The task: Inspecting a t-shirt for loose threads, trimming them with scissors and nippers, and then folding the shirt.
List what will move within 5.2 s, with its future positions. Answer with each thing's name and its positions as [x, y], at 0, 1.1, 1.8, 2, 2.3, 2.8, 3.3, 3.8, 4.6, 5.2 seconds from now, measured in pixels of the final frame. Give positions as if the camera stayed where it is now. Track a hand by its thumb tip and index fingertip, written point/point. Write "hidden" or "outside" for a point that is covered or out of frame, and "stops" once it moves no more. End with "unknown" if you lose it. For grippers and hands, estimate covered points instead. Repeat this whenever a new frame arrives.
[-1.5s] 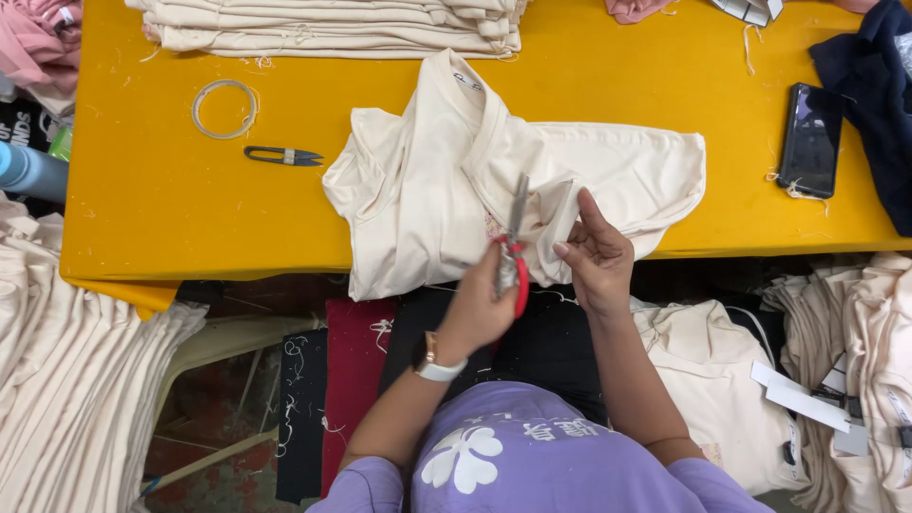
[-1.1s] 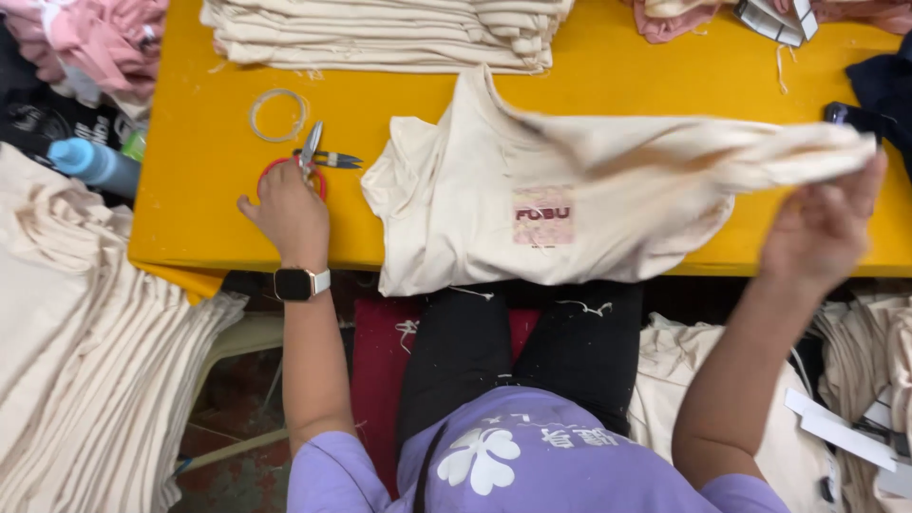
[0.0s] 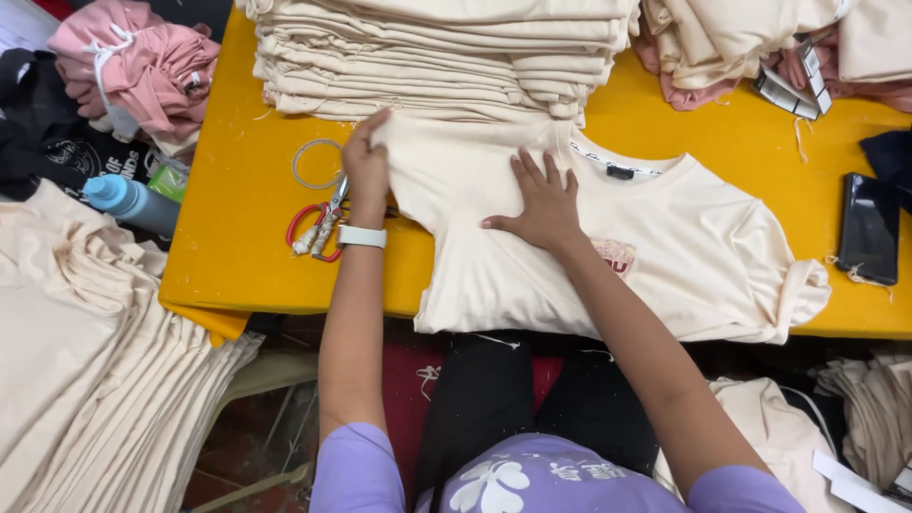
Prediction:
cream t-shirt: [584, 242] [636, 264] [639, 264] [628, 261] stops
black thread nippers: [368, 214] [368, 214] [368, 214] [368, 214] [376, 212] [553, 294] [562, 301] [558, 302] [546, 317] [552, 329]
left hand: [380, 147]/[384, 108] [602, 223]/[616, 219] [548, 318]/[563, 314] [534, 311]/[542, 300] [354, 215]/[363, 212] [558, 310]/[559, 284] [563, 308]/[554, 295] [556, 319]/[549, 297] [554, 330]/[546, 313] [571, 328]/[574, 331]
right hand: [479, 224]/[512, 159] [636, 331]/[632, 338] [578, 326]/[582, 323] [563, 323]/[566, 318] [574, 321]/[575, 317] [576, 312]/[576, 310] [626, 299]/[620, 300] [583, 303]/[586, 304] [568, 334]/[574, 317] [579, 346]/[586, 312]

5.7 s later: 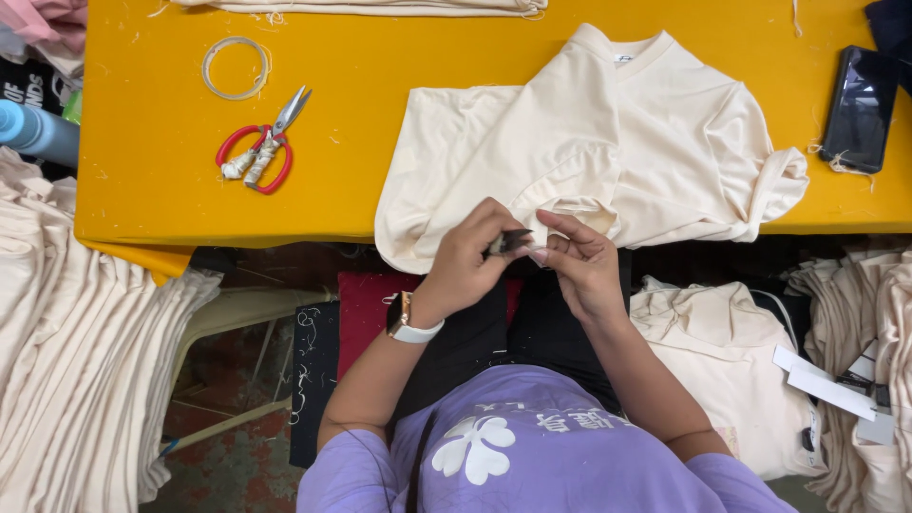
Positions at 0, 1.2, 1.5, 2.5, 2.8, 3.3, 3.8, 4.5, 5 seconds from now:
black thread nippers: [509, 241] [486, 229] [522, 251] [337, 170] stops
left hand: [530, 245]/[524, 240] [509, 234]/[500, 222] [522, 237]/[534, 240] [473, 242]/[454, 190] [482, 259]/[480, 255] [453, 214]/[457, 194] [433, 216]/[434, 167] [451, 245]/[466, 207] [473, 229]/[454, 199]
right hand: [537, 256]/[543, 218] [546, 237]/[551, 191] [547, 239]/[552, 189] [535, 257]/[540, 202] [538, 238]/[553, 198] [628, 218]/[601, 193] [657, 209]/[626, 179] [686, 196]/[655, 237] [686, 201]/[642, 240]

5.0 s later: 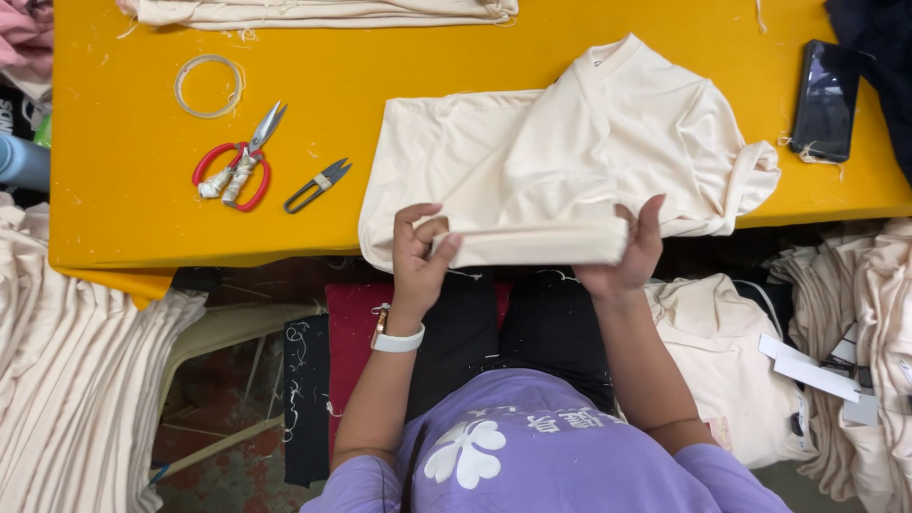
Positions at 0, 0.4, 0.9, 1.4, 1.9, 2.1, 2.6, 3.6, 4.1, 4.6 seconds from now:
cream t-shirt: [570, 160] [579, 166] [584, 157] [582, 150] [581, 150] [583, 152] [587, 150] [586, 150] [581, 150] [579, 151]
black thread nippers: [319, 185] [319, 185] [319, 185] [355, 167] [444, 224] [472, 218] [455, 205] [443, 231] [309, 161] [299, 188]
left hand: [457, 236]/[436, 207] [495, 275]/[510, 274] [456, 217]/[445, 170] [336, 163]/[349, 149] [469, 220]/[474, 201] [457, 222]/[486, 204] [469, 210]/[475, 203] [462, 235]/[464, 206] [320, 175]/[296, 166] [460, 194]/[459, 194]
right hand: [664, 199]/[623, 239] [633, 167]/[573, 159] [594, 183]/[616, 163] [496, 209]/[518, 167] [486, 218]/[499, 175] [482, 224]/[493, 177] [487, 226]/[492, 181] [504, 215]/[502, 166] [524, 202]/[517, 148] [523, 202]/[519, 143]

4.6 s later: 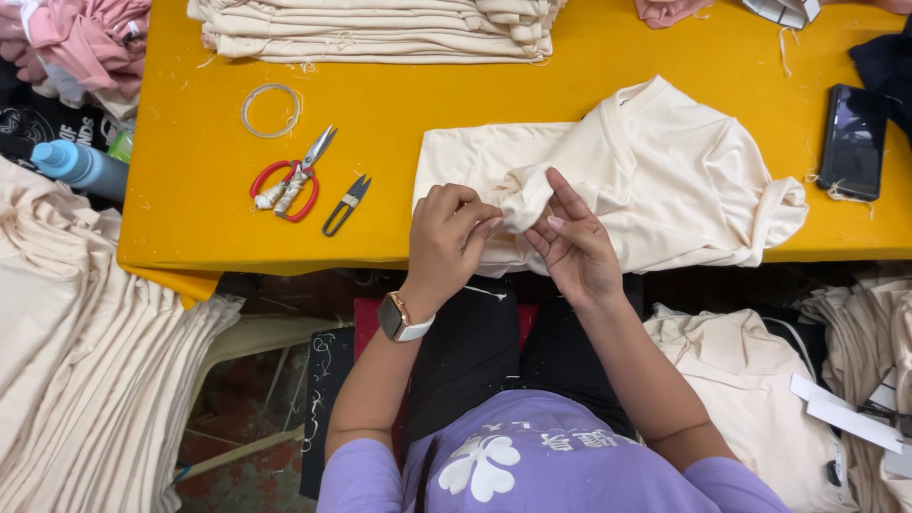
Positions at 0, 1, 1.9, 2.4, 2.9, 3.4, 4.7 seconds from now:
red-handled scissors: [298, 174] [298, 174] [438, 243] [496, 260] [505, 263] [510, 262] [517, 265]
left hand: [497, 216]/[496, 216] [506, 283]/[507, 297] [438, 281]/[434, 250] [483, 296]/[484, 268] [492, 299]/[495, 271] [496, 296]/[499, 270] [506, 298]/[506, 279]
right hand: [554, 226]/[552, 172] [603, 205]/[611, 162] [534, 224]/[567, 163] [538, 232]/[574, 173] [541, 235]/[574, 180] [538, 236]/[571, 182] [556, 237]/[573, 192]

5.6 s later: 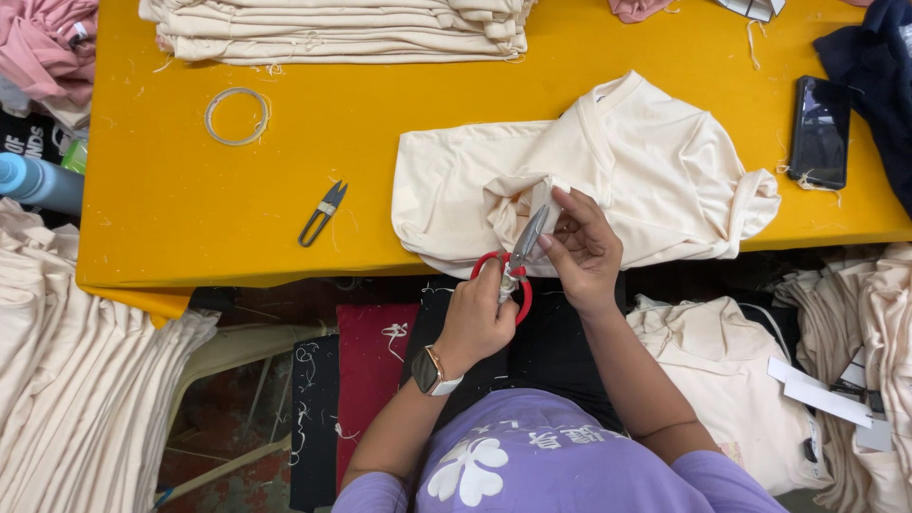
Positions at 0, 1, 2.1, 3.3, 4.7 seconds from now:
red-handled scissors: [513, 265] [520, 264] [483, 251] [517, 237] [529, 270]
left hand: [505, 299]/[506, 284] [512, 302]/[512, 284] [523, 268]/[497, 245] [533, 256]/[524, 240] [517, 305]/[517, 285]
right hand: [544, 236]/[564, 192] [542, 237]/[563, 191] [579, 230]/[607, 154] [606, 231]/[632, 162] [563, 242]/[598, 184]

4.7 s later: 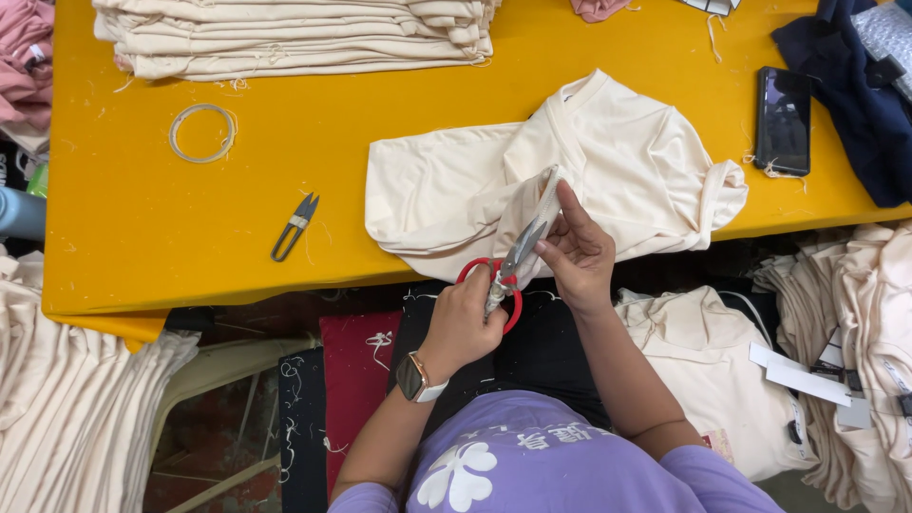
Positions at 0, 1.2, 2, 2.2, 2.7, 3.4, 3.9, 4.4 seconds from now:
red-handled scissors: [504, 274] [512, 270] [511, 266] [512, 266] [503, 267] [500, 254] [490, 260] [309, 195]
left hand: [494, 309]/[493, 289] [503, 309]/[502, 291] [505, 303]/[506, 277] [507, 303]/[504, 282] [500, 302]/[495, 283] [498, 294]/[496, 266] [490, 296]/[489, 269] [313, 228]/[297, 209]
right hand: [536, 243]/[566, 185] [536, 245]/[561, 192] [531, 253]/[554, 197] [529, 254]/[552, 199] [525, 258]/[548, 202] [527, 251]/[535, 215] [519, 251]/[520, 223] [530, 256]/[567, 194]

